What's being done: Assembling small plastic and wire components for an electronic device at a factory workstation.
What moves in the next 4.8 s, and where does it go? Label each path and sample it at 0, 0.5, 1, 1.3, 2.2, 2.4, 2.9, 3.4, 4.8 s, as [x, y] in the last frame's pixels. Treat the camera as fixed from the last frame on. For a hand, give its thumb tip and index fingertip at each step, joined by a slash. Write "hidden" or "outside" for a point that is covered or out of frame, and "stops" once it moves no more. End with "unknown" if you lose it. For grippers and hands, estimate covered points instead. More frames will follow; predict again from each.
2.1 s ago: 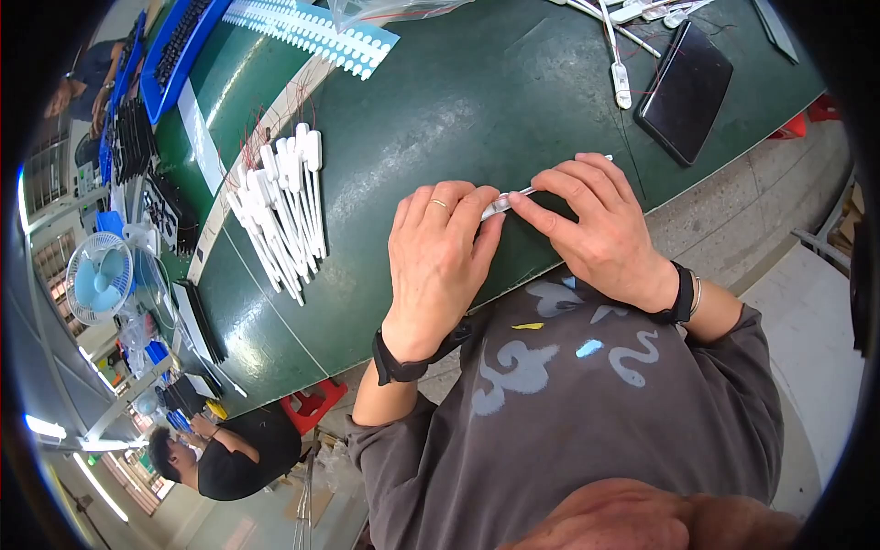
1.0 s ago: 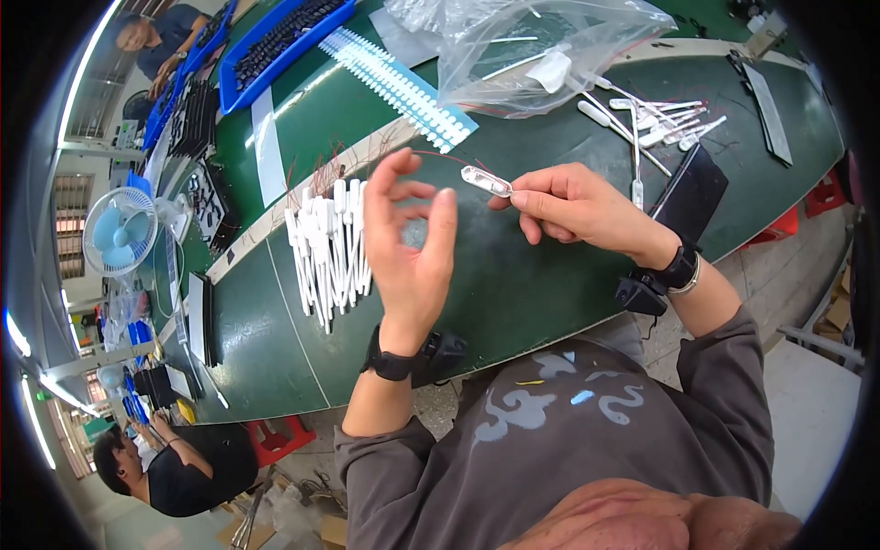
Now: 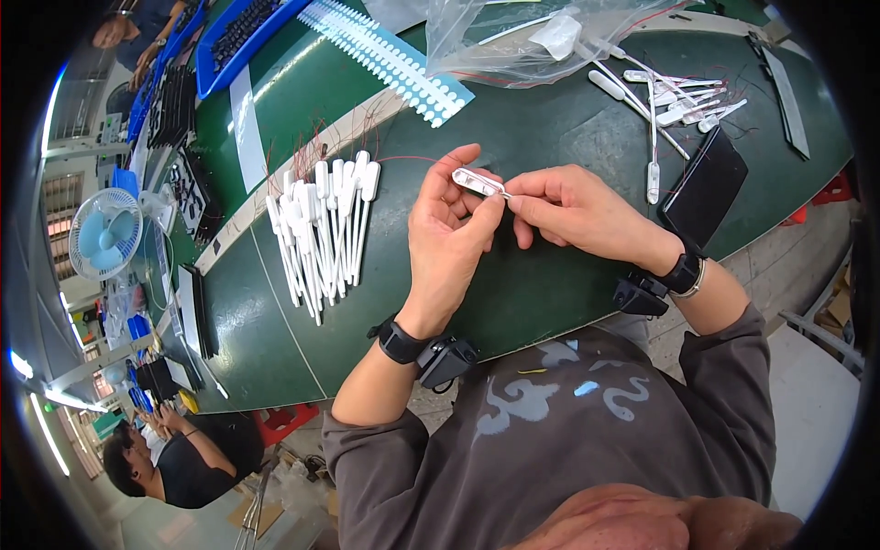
left hand: [498, 194]/[475, 152] [504, 193]/[483, 149] [484, 188]/[487, 173] [487, 191]/[490, 176] [492, 196]/[496, 179] [490, 192]/[493, 178] [478, 192]/[476, 179] [474, 196]/[462, 182] [479, 192]/[474, 177]
right hand: [512, 206]/[495, 215] [518, 194]/[510, 213] [520, 197]/[517, 219] [518, 201]/[515, 218] [516, 191]/[502, 201] [519, 188]/[500, 194] [514, 191]/[497, 192] [504, 200]/[490, 199] [512, 183]/[512, 195]

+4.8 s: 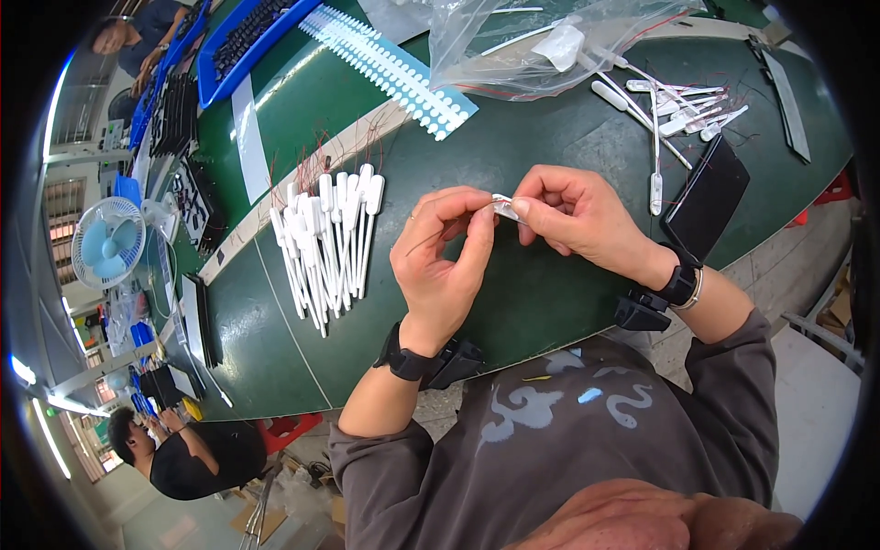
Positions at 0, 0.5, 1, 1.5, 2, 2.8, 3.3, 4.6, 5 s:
white plastic stem housing half with red wires: [509, 208] [508, 204] [508, 201] [514, 203] [511, 213] [508, 226] [494, 248] [533, 252] [533, 250]
white plastic stem cover half: [521, 37] [521, 37] [521, 37] [521, 37] [521, 37] [521, 37] [521, 37] [512, 59] [544, 32]
left hand: [485, 215]/[480, 200] [484, 212]/[487, 198] [493, 217]/[496, 199] [490, 214]/[487, 196] [485, 216]/[487, 202] [488, 225]/[494, 214] [475, 242]/[484, 235] [464, 231]/[477, 231] unknown
right hand: [518, 206]/[517, 217] [516, 204]/[518, 213] [516, 206]/[524, 215] [523, 210]/[538, 218] [519, 222]/[537, 226] [515, 229]/[532, 237] [499, 250]/[520, 263] [529, 55]/[511, 42] [561, 59]/[544, 35]

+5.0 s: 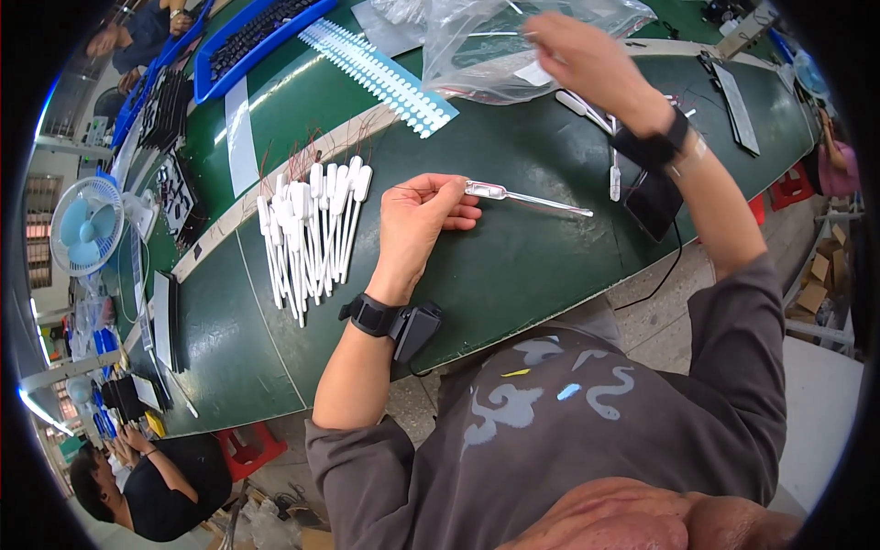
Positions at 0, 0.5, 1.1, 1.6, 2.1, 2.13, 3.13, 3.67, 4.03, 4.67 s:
white plastic stem housing half with red wires: [523, 192] [522, 192] [513, 191] [494, 197] [480, 206] [479, 206] [478, 196] [524, 180] [533, 179] [547, 184]
white plastic stem cover half: [529, 37] [562, 145] [550, 144] [489, 192] [472, 203] [470, 204] [469, 193] [522, 172] [531, 172] [546, 179]
right hand: [543, 52]/[532, 34] [600, 145]/[599, 140] [553, 153]/[544, 139] [506, 197]/[497, 179] [484, 214]/[480, 199] [483, 215]/[480, 200] [484, 206]/[480, 189] [528, 183]/[523, 159] [536, 180]/[534, 158] [552, 188]/[550, 169]

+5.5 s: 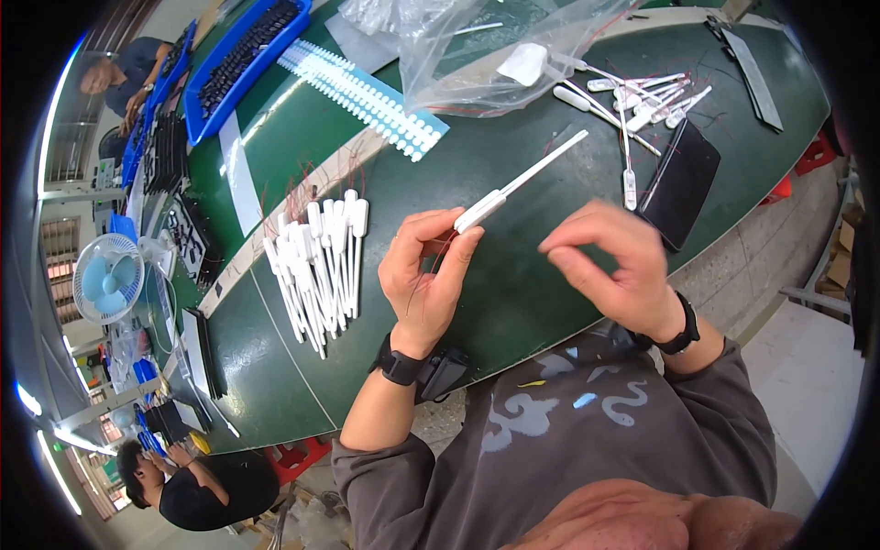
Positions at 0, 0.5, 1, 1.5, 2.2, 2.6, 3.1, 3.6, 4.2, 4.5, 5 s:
white plastic stem housing half with red wires: [506, 192] [571, 189] [415, 475] [585, 271] [645, 433] [444, 377] [378, 305] [550, 189] [571, 237] [556, 235] [509, 230]
white plastic stem cover half: [505, 191] [571, 187] [415, 475] [585, 271] [645, 433] [444, 377] [378, 305] [550, 188] [571, 234] [555, 232] [509, 230]
left hand: [478, 238]/[461, 218] [522, 234]/[516, 221] [387, 488]/[391, 492] [570, 314]/[557, 309] [615, 458]/[607, 429] [404, 428]/[378, 386] [270, 347]/[250, 335] [521, 232]/[509, 213] [511, 254]/[499, 235] [512, 265]/[498, 250] [487, 267]/[493, 260]
right hand: [559, 254]/[548, 224] [577, 209]/[548, 184] [475, 436]/[472, 429] [677, 328]/[679, 323] [679, 465]/[686, 452] [580, 412]/[577, 395] [527, 291]/[512, 287] [603, 250]/[584, 234] [546, 248]/[521, 219] [539, 253]/[516, 222] [522, 241]/[494, 225]

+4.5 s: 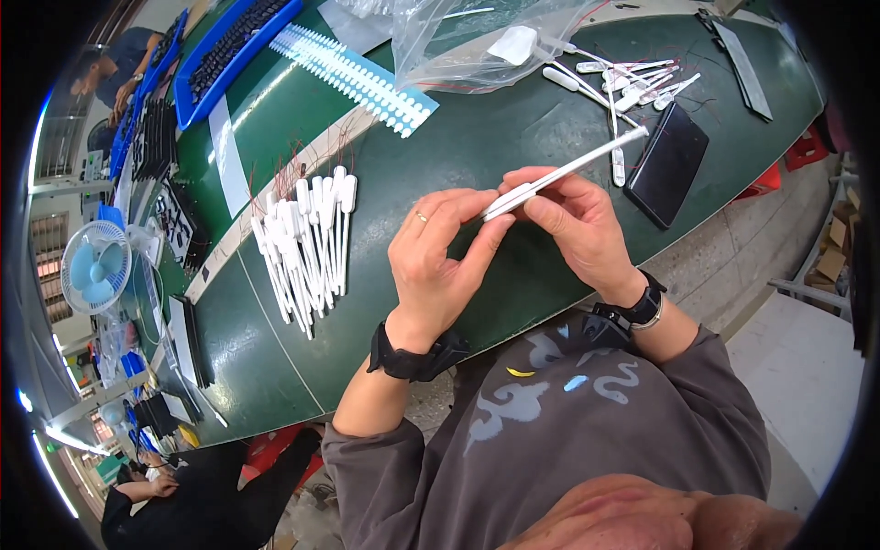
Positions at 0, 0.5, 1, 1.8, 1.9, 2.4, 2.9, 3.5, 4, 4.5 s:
white plastic stem housing half with red wires: [547, 181] [499, 184] [469, 196] [451, 214] [451, 216] [455, 213] [451, 215] [453, 216] [455, 210] [455, 208]
white plastic stem cover half: [546, 179] [499, 184] [469, 196] [451, 214] [451, 216] [455, 213] [451, 215] [453, 213] [454, 207] [455, 205]
left hand: [503, 220]/[488, 202] [477, 225]/[483, 220] [466, 235]/[471, 236] [455, 250]/[452, 250] [454, 252]/[452, 252] [457, 249]/[457, 248] [411, 193]/[427, 200] [381, 188]/[386, 162] [376, 190]/[390, 165] [381, 188]/[391, 169]
right hand: [530, 205]/[506, 177] [512, 198]/[483, 186] [489, 210]/[468, 198] [475, 226]/[456, 219] [474, 227]/[456, 220] [476, 228]/[459, 220] [482, 245]/[474, 226] [494, 230]/[479, 201] [502, 223]/[488, 212] [502, 223]/[492, 213]

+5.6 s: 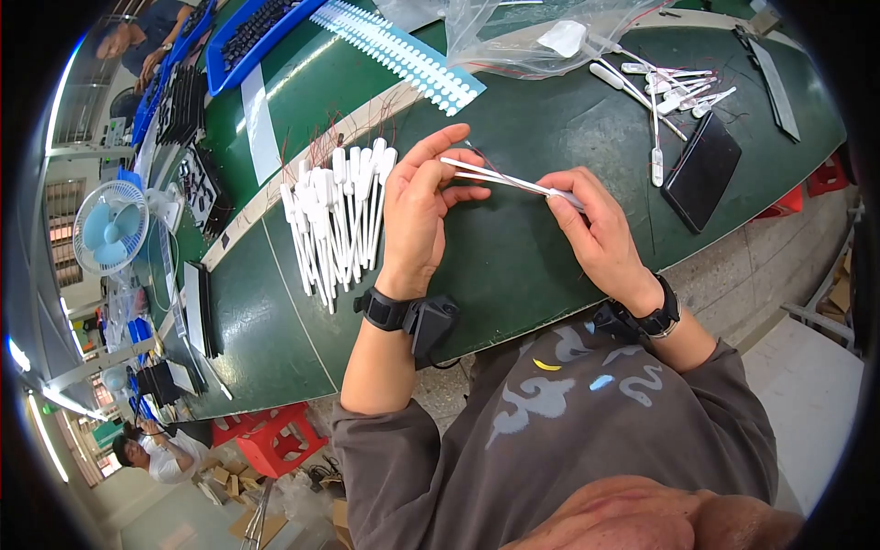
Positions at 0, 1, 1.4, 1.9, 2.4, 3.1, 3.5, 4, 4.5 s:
white plastic stem housing half with red wires: [523, 186] [527, 187] [535, 174] [535, 171] [533, 172] [537, 173] [542, 175] [535, 190] [546, 192]
white plastic stem cover half: [523, 181] [527, 185] [535, 173] [535, 170] [533, 169] [537, 168] [539, 169] [535, 186] [547, 183]
left hand: [449, 159]/[464, 132] [471, 146]/[482, 140] [480, 148]/[484, 134] [478, 151]/[477, 130] [474, 150]/[459, 118] [463, 149]/[467, 141] [465, 156]/[468, 155] [464, 180]/[467, 187] [495, 202]/[501, 187]
right hand: [557, 201]/[547, 191] [557, 201]/[547, 191] [566, 190]/[554, 184] [565, 190]/[553, 181] [565, 191]/[555, 180] [571, 188]/[560, 178] [571, 187]/[564, 182] [563, 195]/[558, 196] [575, 191]/[567, 196]

